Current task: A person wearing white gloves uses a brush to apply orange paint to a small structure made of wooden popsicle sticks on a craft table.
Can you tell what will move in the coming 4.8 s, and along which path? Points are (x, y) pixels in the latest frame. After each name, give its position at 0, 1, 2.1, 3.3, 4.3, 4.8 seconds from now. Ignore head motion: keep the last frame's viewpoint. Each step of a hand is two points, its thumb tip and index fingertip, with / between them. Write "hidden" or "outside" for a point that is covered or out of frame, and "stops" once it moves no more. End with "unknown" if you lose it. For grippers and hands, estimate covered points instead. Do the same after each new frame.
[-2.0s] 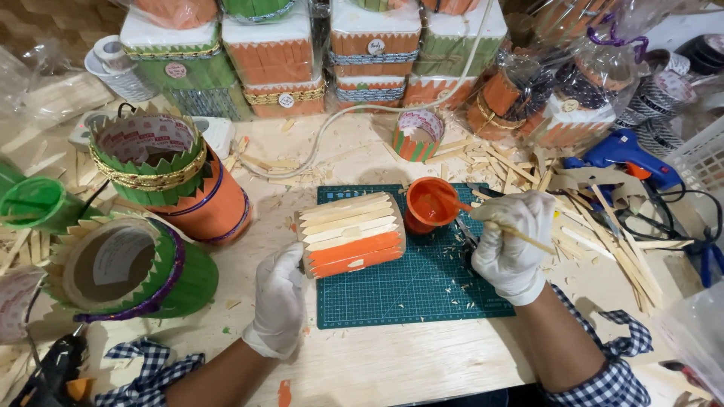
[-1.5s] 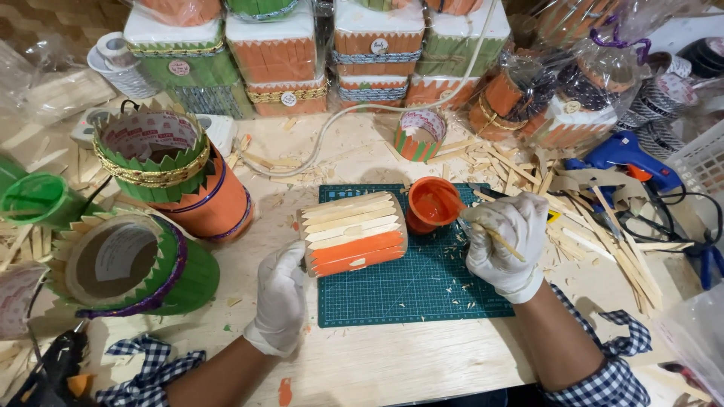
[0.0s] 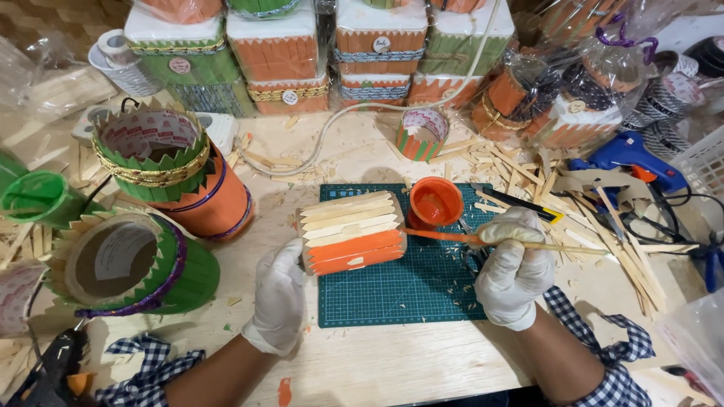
popsicle stick cylinder, partly orange: (352, 233) (351, 232) (349, 235) (341, 234) (340, 238) (342, 245)
long wooden paintbrush: (503, 242) (501, 241) (476, 243) (565, 224) (574, 203) (490, 181)
left hand: (297, 241)/(321, 243) (296, 240)/(326, 233) (305, 234)/(317, 254) (285, 226)/(300, 222) (287, 246)/(297, 243) (286, 244)/(302, 237)
right hand: (510, 243)/(522, 235) (506, 241)/(489, 232) (490, 239)/(468, 239) (591, 226)/(571, 211) (597, 190)/(572, 192) (476, 172)/(473, 177)

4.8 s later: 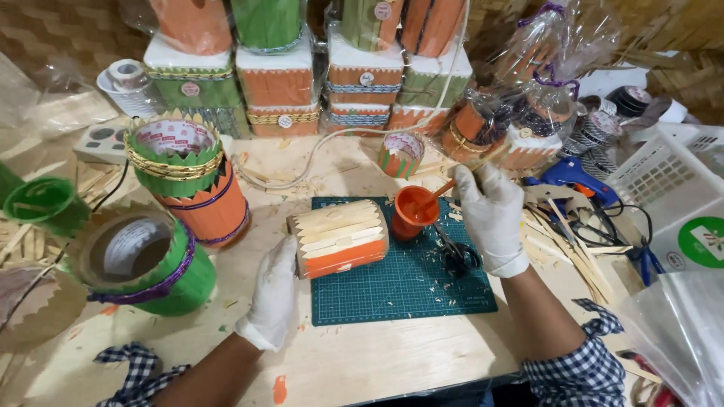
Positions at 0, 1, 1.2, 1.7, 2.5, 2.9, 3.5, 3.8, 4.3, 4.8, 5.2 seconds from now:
long wooden paintbrush: (466, 175) (490, 172) (493, 173) (502, 181) (478, 195) (428, 234) (400, 241) (402, 238) (399, 243) (416, 241) (400, 246)
left hand: (289, 237)/(303, 231) (292, 238)/(310, 226) (293, 239)/(311, 227) (294, 239)/(313, 228) (287, 234)/(298, 243) (299, 238)/(308, 247) stops
right hand: (455, 168)/(452, 173) (495, 160)/(485, 172) (494, 165)/(482, 169) (506, 178)/(503, 176) (505, 183)/(482, 187) (448, 226)/(435, 228) (416, 232)/(404, 232) (419, 230)/(407, 230) (413, 234)/(402, 234) (432, 232)/(422, 231) (415, 239)/(405, 239)

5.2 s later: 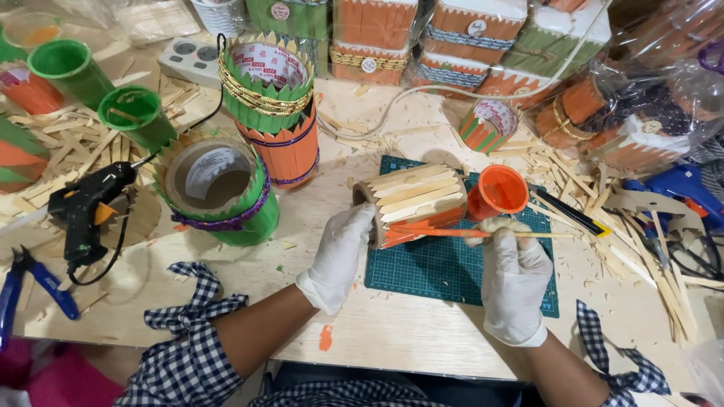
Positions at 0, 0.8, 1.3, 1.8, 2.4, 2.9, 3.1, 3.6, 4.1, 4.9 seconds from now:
long wooden paintbrush: (483, 233) (480, 234) (478, 233) (476, 233) (485, 240) (493, 235) (481, 237) (491, 234) (494, 234) (498, 236)
right hand: (503, 229)/(491, 226) (498, 229)/(485, 230) (493, 231)/(484, 232) (494, 230)/(484, 234) (501, 236)/(494, 234) (517, 233)/(508, 230) (500, 234)/(492, 231) (510, 232)/(501, 231) stops

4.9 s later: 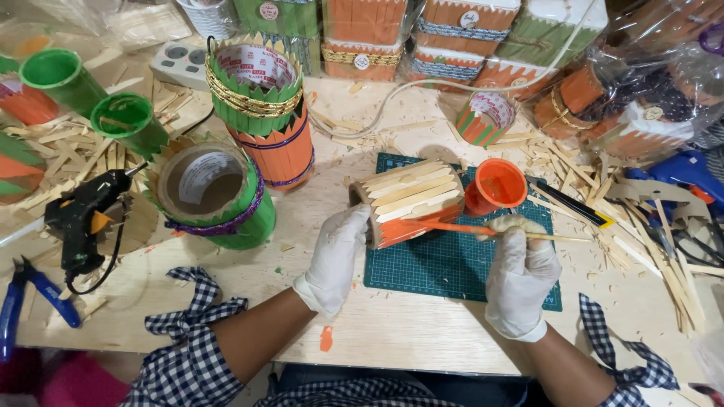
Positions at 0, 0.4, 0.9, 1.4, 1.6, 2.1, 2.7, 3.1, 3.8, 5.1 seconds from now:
long wooden paintbrush: (496, 232) (485, 235) (508, 234) (504, 235) (511, 237) (486, 228) (489, 224) (490, 229) (492, 232) (497, 233)
left hand: (372, 197)/(378, 210) (367, 204)/(373, 218) (375, 194)/(381, 213) (374, 196)/(378, 204) (370, 194)/(377, 200) (367, 198)/(373, 195) (366, 198)/(377, 191) (370, 196)/(380, 187) (367, 195)/(374, 196) (371, 194)/(378, 191)
right hand: (513, 228)/(504, 227) (506, 231)/(494, 233) (529, 228)/(518, 233) (520, 229)/(505, 233) (535, 235)/(519, 236) (505, 226)/(496, 228) (503, 221)/(496, 220) (508, 228)/(502, 226) stops

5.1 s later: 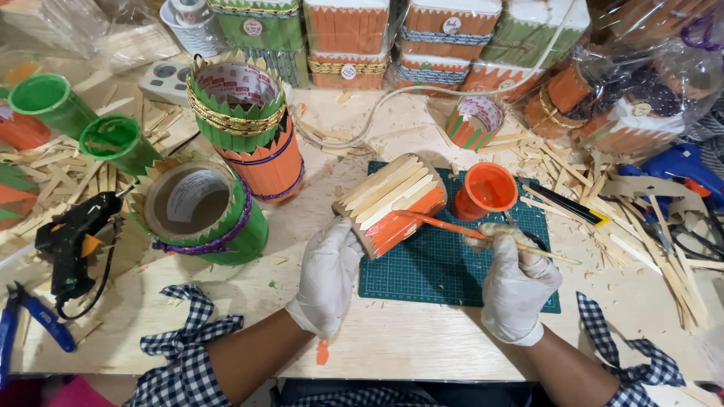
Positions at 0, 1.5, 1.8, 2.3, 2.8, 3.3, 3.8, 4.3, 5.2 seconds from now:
popsicle stick cylinder, partly orange: (391, 205) (398, 212) (397, 211) (398, 216) (405, 226) (405, 226) (405, 226) (404, 227) (408, 233)
long wooden paintbrush: (486, 237) (502, 239) (507, 237) (534, 240) (504, 250) (515, 255) (507, 265) (535, 256) (523, 244)
left hand: (355, 205)/(363, 201) (357, 209)/(363, 202) (355, 209)/(365, 202) (344, 212)/(348, 204) (357, 218)/(343, 217) (350, 223)/(343, 249) (350, 225)/(339, 249) (348, 228)/(333, 248) (357, 218)/(360, 226)
right hand: (499, 236)/(497, 232) (513, 235)/(504, 234) (519, 232)/(510, 231) (560, 233)/(536, 237) (522, 244)/(510, 245) (527, 255)/(546, 252) (513, 265)/(536, 268) (543, 251)/(539, 248) (538, 233)/(515, 241)

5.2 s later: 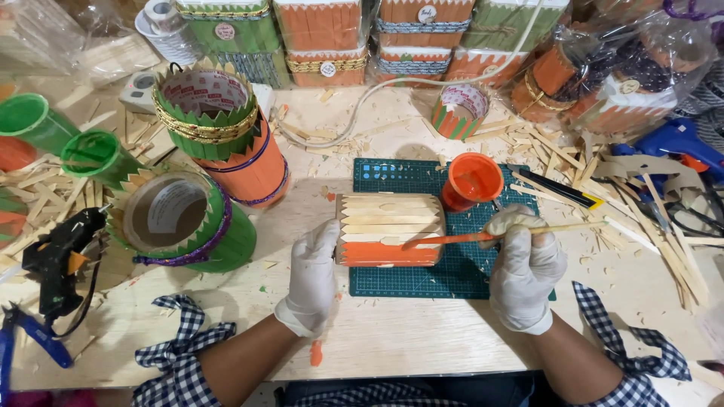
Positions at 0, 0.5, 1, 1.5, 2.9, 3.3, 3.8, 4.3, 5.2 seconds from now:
long wooden paintbrush: (505, 234) (506, 233) (521, 242) (522, 251) (544, 248) (526, 239) (527, 254) (518, 258) (522, 267)
right hand: (519, 221)/(497, 231) (516, 222)/(495, 234) (537, 229)/(515, 239) (535, 242)/(510, 246) (557, 245)/(539, 250) (533, 230)/(517, 235) (534, 239)/(515, 239) (503, 247)/(497, 247) (510, 256)/(508, 252)

